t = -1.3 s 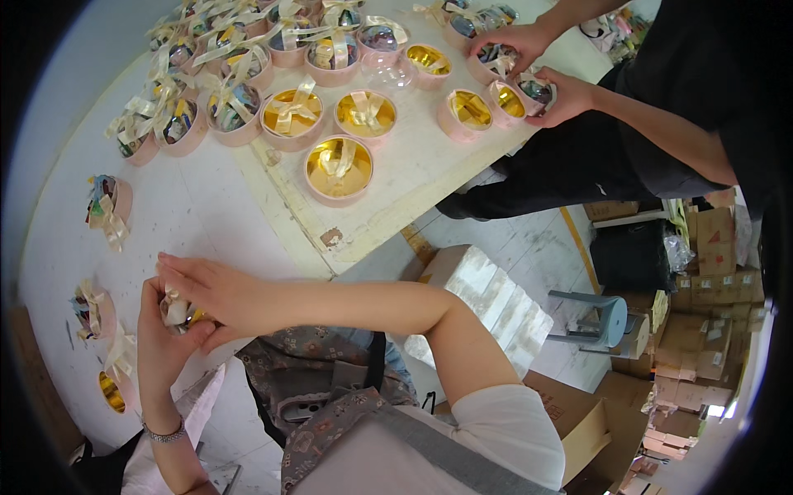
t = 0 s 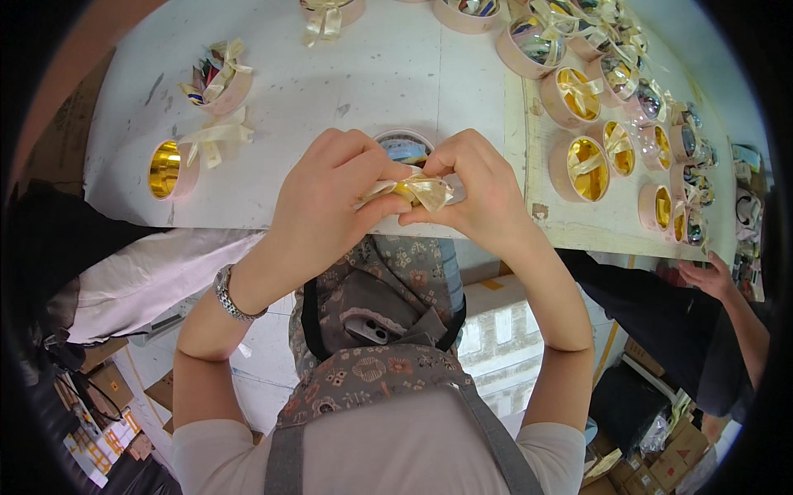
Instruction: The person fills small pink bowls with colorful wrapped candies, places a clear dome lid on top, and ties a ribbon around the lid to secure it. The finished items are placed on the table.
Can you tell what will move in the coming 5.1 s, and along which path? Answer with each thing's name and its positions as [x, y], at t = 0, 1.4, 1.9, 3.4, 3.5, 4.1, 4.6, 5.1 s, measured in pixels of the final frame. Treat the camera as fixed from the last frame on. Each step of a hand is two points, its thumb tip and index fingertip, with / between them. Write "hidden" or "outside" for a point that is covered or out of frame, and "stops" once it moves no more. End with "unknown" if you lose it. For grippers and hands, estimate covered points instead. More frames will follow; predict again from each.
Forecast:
pink candy bowl with ribbon: [406, 167] [293, 149] [176, 153] stops
pink candy bowl with ribbon: [222, 83] [222, 83] [222, 83] [376, 172] [379, 173] [369, 177] [369, 177] [388, 175]
clear dome lid: hidden hidden hidden [535, 95] [534, 95] [476, 75] [405, 119] [393, 171]
left hand: [391, 211]/[400, 169] [320, 177]/[291, 118] [180, 139]/[113, 96] [367, 220]/[361, 138] [373, 223]/[362, 135] [461, 66]/[463, 63] [387, 96]/[422, 83] [368, 212]/[365, 169]
right hand: [408, 218]/[429, 166] [457, 137]/[463, 95] [521, 121]/[526, 100] [501, 86]/[538, 66] [496, 93]/[531, 68] [436, 127]/[509, 28] [378, 183]/[424, 52] [366, 215]/[402, 123]

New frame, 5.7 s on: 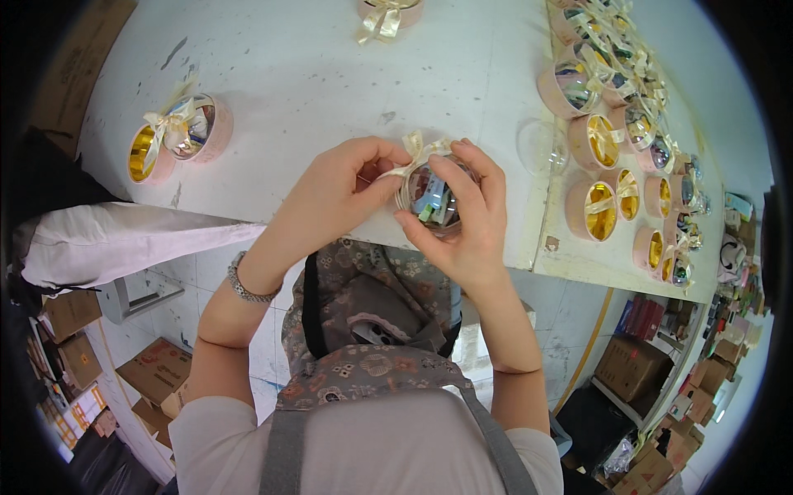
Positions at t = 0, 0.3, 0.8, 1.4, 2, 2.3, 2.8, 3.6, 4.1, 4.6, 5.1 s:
pink candy bowl with ribbon: [432, 196] [438, 198] [427, 201] [413, 193] [413, 197] [408, 203] [411, 197] [427, 180] [434, 193] [431, 188] [424, 185]
clear dome lid: [435, 196] [443, 199] [433, 201] [414, 193] [414, 197] [410, 203] [412, 198] [428, 181] [435, 194] [432, 190] [425, 185]
left hand: [394, 185]/[399, 159] [392, 178]/[390, 166] [389, 164]/[390, 152] [399, 155]/[394, 120] [418, 173]/[419, 143] [412, 158]/[415, 152] [417, 155]/[421, 138] [404, 215]/[420, 137] [412, 213]/[430, 150] [413, 222]/[420, 124] [420, 227]/[424, 130]
right hand: [405, 214]/[433, 162] [404, 216]/[441, 169] [394, 222]/[418, 179] [397, 222]/[415, 153] [409, 230]/[446, 120] [407, 238]/[416, 167] [412, 232]/[417, 160] [410, 225]/[448, 137] [411, 224]/[460, 155] [438, 223]/[452, 138] [442, 213]/[441, 138]

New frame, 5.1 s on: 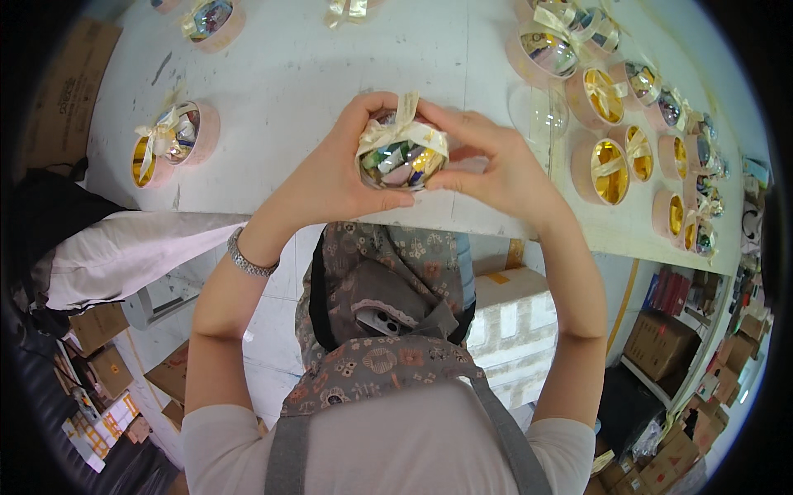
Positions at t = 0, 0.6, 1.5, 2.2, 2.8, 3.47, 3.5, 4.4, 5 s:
pink candy bowl with ribbon: [401, 153] [393, 146] [232, 53] stops
pink candy bowl with ribbon: [351, 6] [351, 6] [378, 35] [401, 146] [418, 139] [413, 165] [410, 164] [375, 133] [370, 135]
clear dome lid: [401, 153] [392, 145] [226, 46] stops
clear dome lid: [538, 113] [538, 113] [538, 113] [445, 148] [420, 134] [416, 162] [414, 161] [378, 134] [373, 136]
left hand: [410, 201]/[403, 101] [402, 189]/[394, 95] [388, 82]/[319, 8] [404, 184]/[379, 118] [408, 156]/[383, 128] [358, 143]/[359, 136] [355, 140]/[355, 131] [385, 151]/[377, 74] [377, 178]/[371, 84]
right hand: [432, 184]/[420, 105] [423, 178]/[432, 134] [404, 136]/[435, 37] [425, 198]/[457, 110] [414, 173]/[426, 96] [404, 187]/[425, 122] [402, 187]/[423, 123] [376, 189]/[379, 87] [409, 175]/[396, 100]

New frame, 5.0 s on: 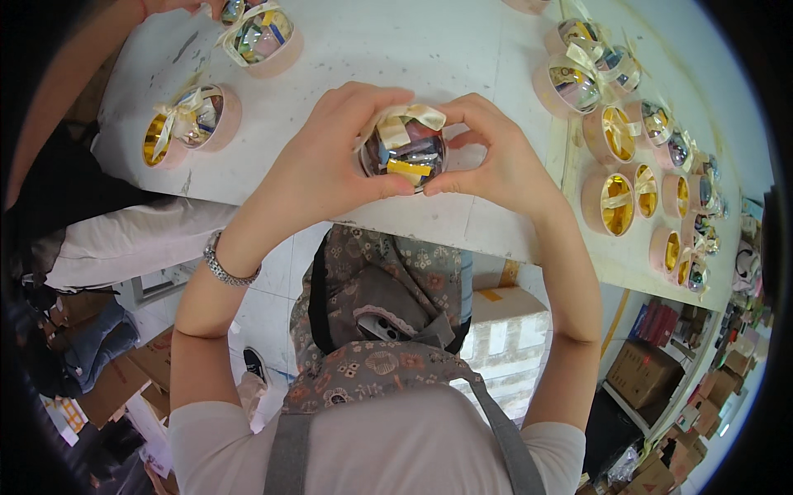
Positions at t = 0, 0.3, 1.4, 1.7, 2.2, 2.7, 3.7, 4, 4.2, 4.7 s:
pink candy bowl with ribbon: [404, 148] [414, 145] [409, 147] [413, 144] [391, 158] [312, 51] [323, 24] stops
clear dome lid: [404, 148] [413, 147] [407, 146] [412, 142] [394, 157] [308, 45] [321, 16] stops
empty gold-lined pink bowl: [610, 203] [610, 203] [610, 203] [610, 203] [610, 203] [610, 203] [535, 194] [526, 160] [507, 145] [490, 135]
empty gold-lined pink bowl: [665, 249] [665, 249] [665, 249] [665, 249] [665, 249] [665, 249] [655, 242] [641, 212] [624, 199] [588, 186]
empty gold-lined pink bowl: [683, 271] [683, 271] [683, 271] [683, 271] [683, 271] [683, 271] [681, 262] [672, 218] [661, 196] [634, 154]
empty gold-lined pink bowl: [643, 191] [643, 191] [643, 191] [643, 191] [643, 191] [643, 191] [643, 191] [643, 191] [617, 150] [577, 115]
empty gold-lined pink bowl: [611, 135] [611, 135] [611, 135] [611, 135] [611, 135] [611, 135] [611, 135] [611, 135] [598, 91] [586, 66]
left hand: [400, 190]/[406, 97] [391, 175]/[398, 98] [357, 80]/[360, 59] [420, 196]/[406, 104] [398, 203]/[398, 109] [336, 65]/[293, 24] [499, 199]/[500, 183] [488, 147]/[499, 131] [467, 128]/[478, 114] [454, 127]/[473, 107]
right hand: [430, 190]/[426, 115] [431, 180]/[424, 106] [442, 138]/[431, 107] [431, 190]/[437, 104] [431, 192]/[428, 131] [526, 213]/[552, 198] [668, 249]/[675, 259] [646, 213]/[653, 218] [625, 196]/[637, 199] [637, 132]/[670, 123]

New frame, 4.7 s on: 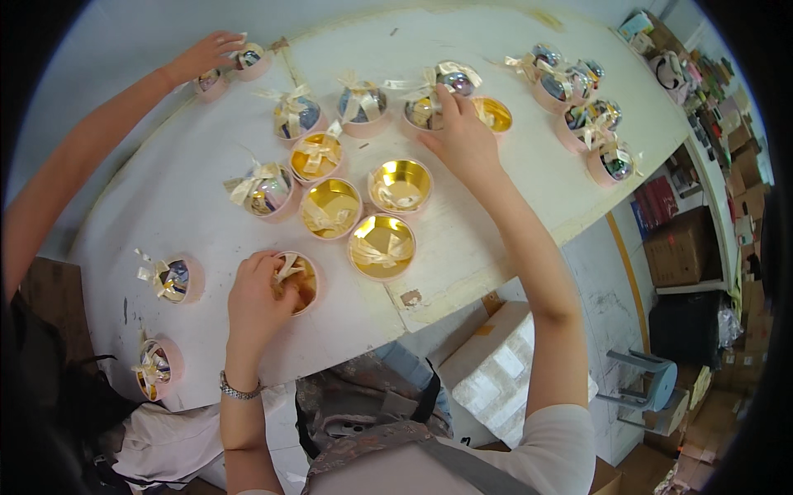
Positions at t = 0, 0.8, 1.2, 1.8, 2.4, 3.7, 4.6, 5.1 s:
pink candy bowl with dome and bow: [269, 192] [160, 173] [165, 167] [165, 167] [165, 167] hidden hidden hidden
pink candy bowl with dome and bow: [425, 113] [200, 148] [200, 148] [200, 148] [200, 148] [200, 148] [200, 148] hidden
pink candy bowl with dome and bow: [455, 82] [455, 82] [301, 72] [232, 102] stops
gold-lined pink bowl with printed ribbon: [579, 129] [579, 129] [579, 129] [564, 124] [478, 203] [490, 238] [487, 247] [483, 238]
bunch of colorful wrapped candies: [580, 121] [580, 121] [580, 121] [562, 120] [479, 196] [489, 237] [528, 251] [590, 258]
left hand: [281, 287]/[280, 264] [201, 196]/[158, 180] [312, 172]/[296, 133] [267, 178]/[270, 169] [438, 204]/[448, 168] [482, 211]/[476, 214] [494, 286]/[476, 203] [498, 288]/[468, 196]
right hand: [425, 133]/[442, 88] [370, 74]/[379, 36] [301, 89]/[310, 50] [550, 127]/[567, 106] [503, 199]/[499, 177] [482, 243]/[496, 216] [537, 232]/[540, 219] [630, 226]/[604, 228]

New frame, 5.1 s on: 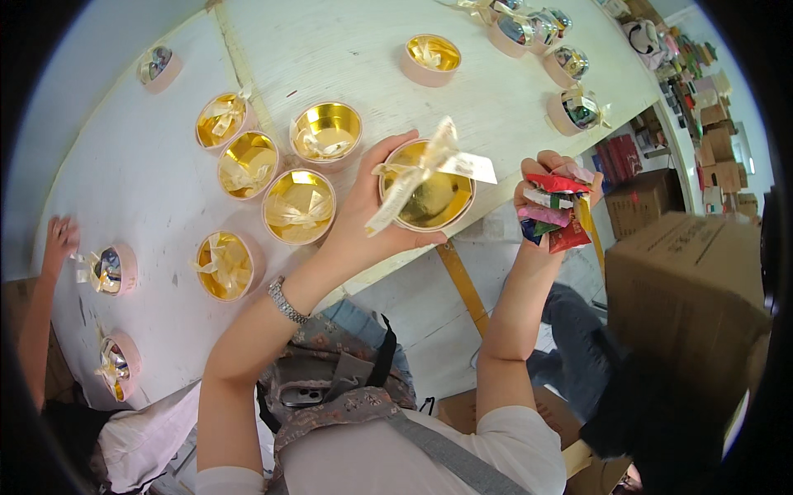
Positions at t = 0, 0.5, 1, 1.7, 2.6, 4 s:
gold-lined pink bowl with printed ribbon: [426, 186] [434, 208] [445, 208] [433, 196] [437, 184] [417, 185]
bunch of colorful wrapped candies: [555, 210] [546, 216] [536, 223] [533, 241] [444, 179] [417, 182]
left hand: [448, 242]/[409, 139] [438, 266]/[396, 158] [452, 234]/[428, 178] [429, 241]/[409, 160] [406, 178]/[404, 188] [420, 203]/[393, 151]
right hand: [601, 179]/[571, 178] [588, 182]/[558, 182] [580, 189]/[552, 189] [567, 204]/[543, 209] [422, 167]/[445, 155] [440, 155]/[443, 144]

